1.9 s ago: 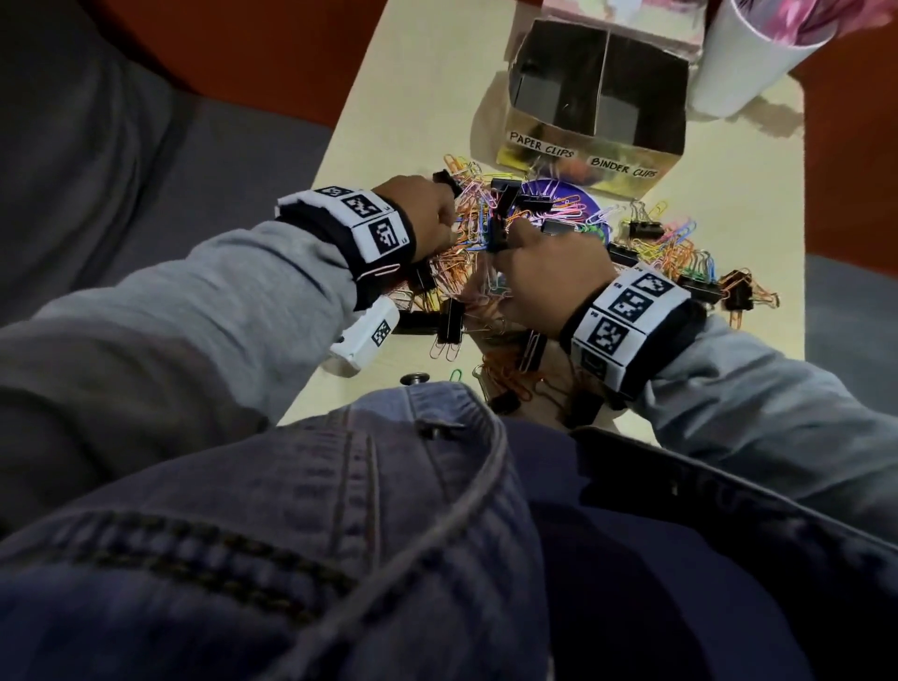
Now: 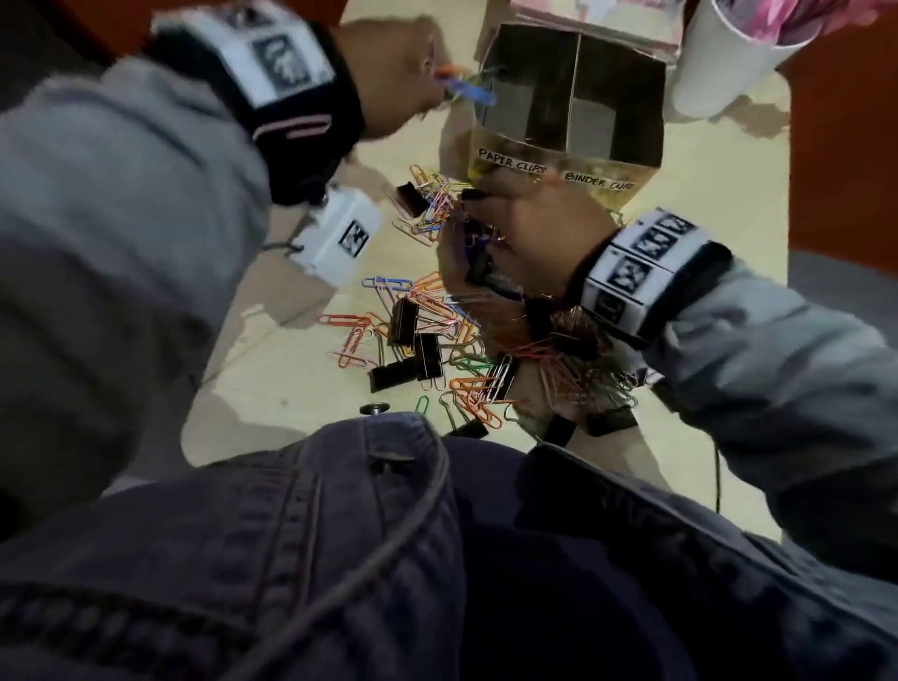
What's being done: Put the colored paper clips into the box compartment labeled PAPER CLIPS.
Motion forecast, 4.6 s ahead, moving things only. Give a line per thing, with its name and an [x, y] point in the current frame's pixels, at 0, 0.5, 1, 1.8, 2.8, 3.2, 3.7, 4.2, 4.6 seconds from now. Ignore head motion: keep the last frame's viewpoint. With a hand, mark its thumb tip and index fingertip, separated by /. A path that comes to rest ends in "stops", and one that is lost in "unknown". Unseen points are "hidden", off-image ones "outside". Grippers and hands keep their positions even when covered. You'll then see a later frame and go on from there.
black binder clip: [411, 198] [411, 198] [411, 198] [381, 204] hidden hidden hidden [387, 288] [387, 288]
bunch of colored paper clips: hidden hidden hidden [479, 92] [500, 116] [507, 124] [507, 124] hidden hidden

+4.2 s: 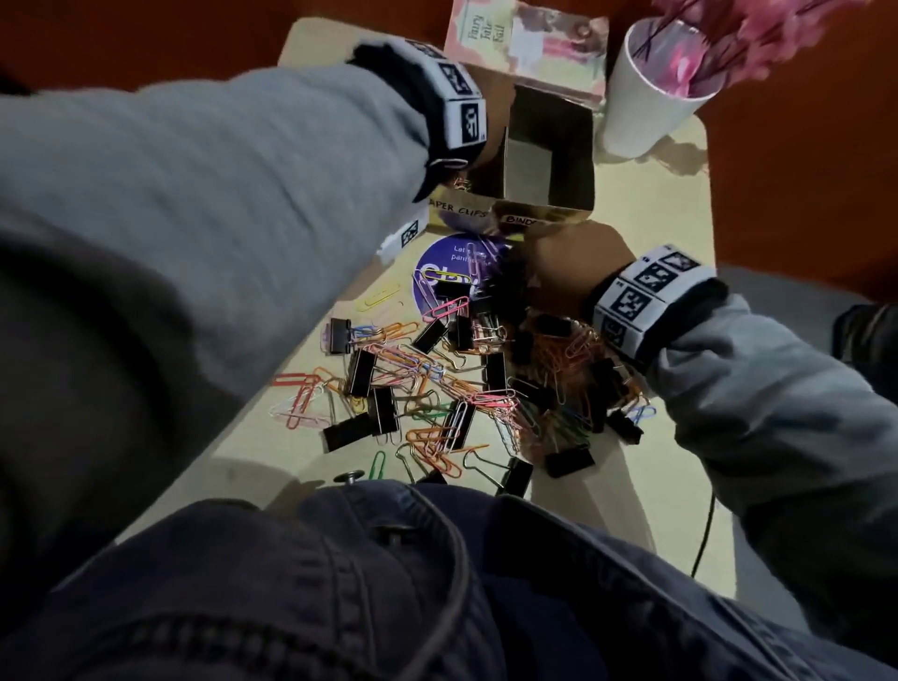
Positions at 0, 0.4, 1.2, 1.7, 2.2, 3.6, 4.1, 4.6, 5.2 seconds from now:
yellow and blue paper clips: [381, 215] [381, 215] hidden hidden [462, 182] hidden hidden hidden hidden
bunch of yellow and green paper clips: hidden hidden hidden [586, 272] [582, 276] [617, 117] hidden hidden hidden
right hand: [518, 280]/[520, 256] [525, 285]/[531, 285] [473, 123]/[485, 105] [646, 228]/[645, 222] [590, 329]/[579, 275] [603, 149]/[628, 130] unknown

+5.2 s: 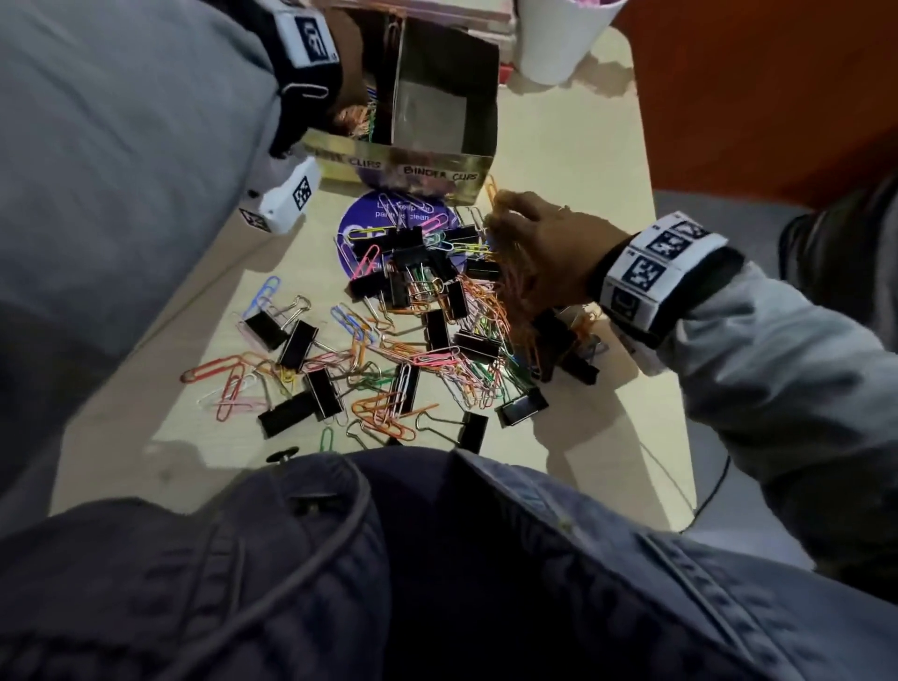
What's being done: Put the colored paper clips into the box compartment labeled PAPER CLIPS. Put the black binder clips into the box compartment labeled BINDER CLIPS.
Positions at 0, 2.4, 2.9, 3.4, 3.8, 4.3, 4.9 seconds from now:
bunch of pink paper clips: hidden hidden hidden [420, 356] [420, 356] [460, 366] hidden

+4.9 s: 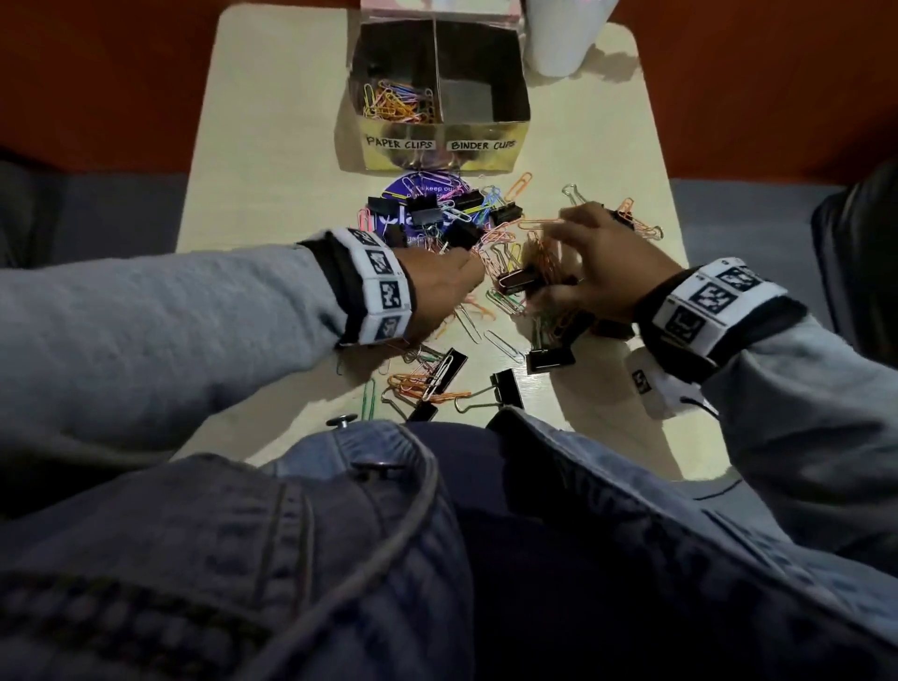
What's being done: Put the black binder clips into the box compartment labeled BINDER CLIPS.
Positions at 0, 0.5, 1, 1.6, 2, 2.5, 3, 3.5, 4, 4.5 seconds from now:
black binder clip: [292, 325] [292, 325] [292, 325] [292, 325] [292, 325] [292, 325] [292, 325] [292, 325] [242, 362] [160, 414]
black binder clip: [338, 295] [338, 295] [338, 295] [338, 295] [346, 272] [298, 231] [287, 249] [265, 252] [239, 255] [239, 255]
bunch of green and orange paper clips: hidden [550, 243] [507, 238] [536, 166] hidden hidden hidden hidden hidden hidden
right hand: [535, 304]/[544, 229] [543, 239]/[571, 240] [519, 249]/[532, 231] [546, 161]/[544, 144] unknown

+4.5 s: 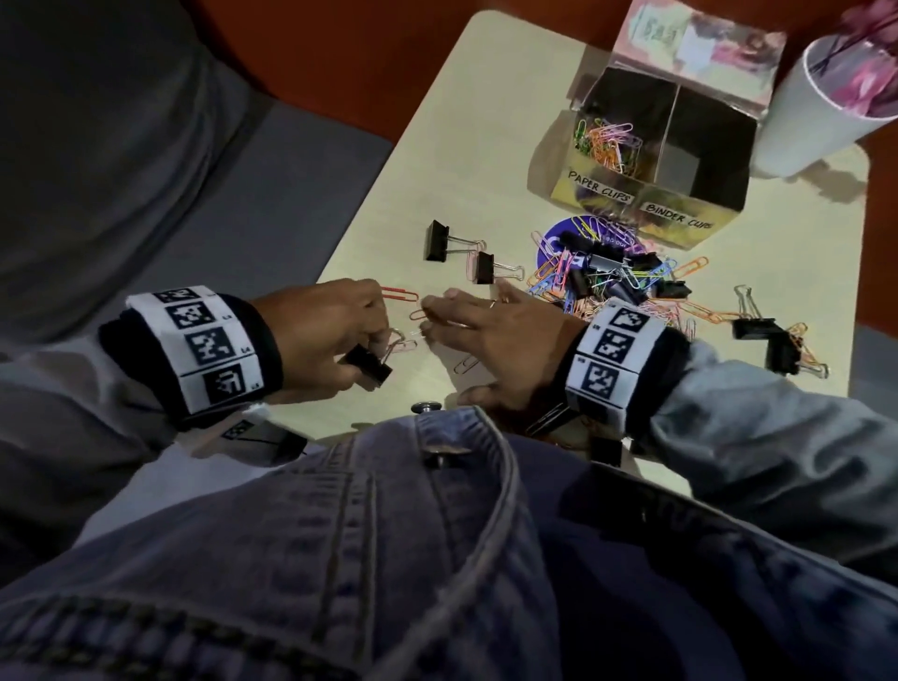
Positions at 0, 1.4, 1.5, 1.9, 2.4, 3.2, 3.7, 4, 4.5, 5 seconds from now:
black binder clip: [368, 365] [456, 295] stops
black binder clip: [483, 267] [483, 267] [483, 267] hidden hidden [527, 241] [516, 233] [509, 229] [499, 222] [499, 222]
bunch of pink and orange paper clips: hidden hidden hidden hidden hidden hidden hidden [517, 314] [515, 300] [530, 292]
left hand: [365, 376]/[389, 358] [494, 255]/[503, 256] [501, 244]/[508, 245] [516, 285]/[525, 271] [508, 276]/[522, 280] [508, 243]/[532, 238] [493, 258]/[513, 232] [507, 286]/[540, 263] [494, 319]/[512, 265] [516, 311]/[525, 261]
right hand: [456, 394]/[423, 321] [496, 400]/[479, 330] [497, 407]/[483, 332] [498, 405]/[483, 327] [496, 391]/[473, 319] [480, 376]/[463, 322] [502, 347]/[491, 288] [575, 299]/[567, 264] [546, 327]/[554, 287] [537, 312]/[558, 278]

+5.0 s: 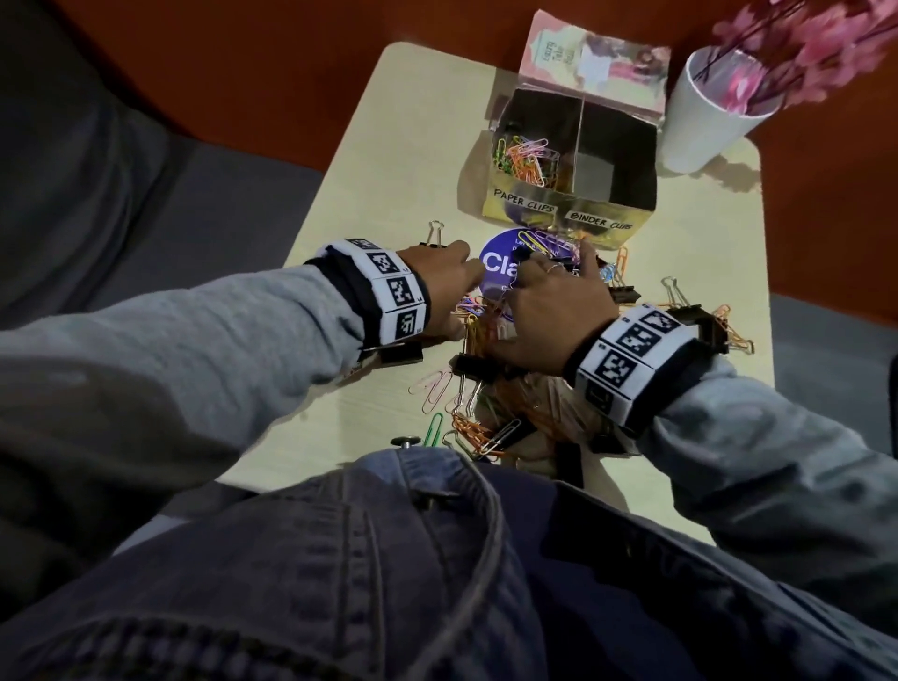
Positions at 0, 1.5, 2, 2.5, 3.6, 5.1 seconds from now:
bunch of pink and orange paper clips: [474, 309] [497, 281] [511, 223] [526, 160] stops
left hand: [463, 329]/[465, 279] [467, 282]/[480, 271] unknown
right hand: [482, 329]/[498, 292] [589, 317]/[583, 288] unknown

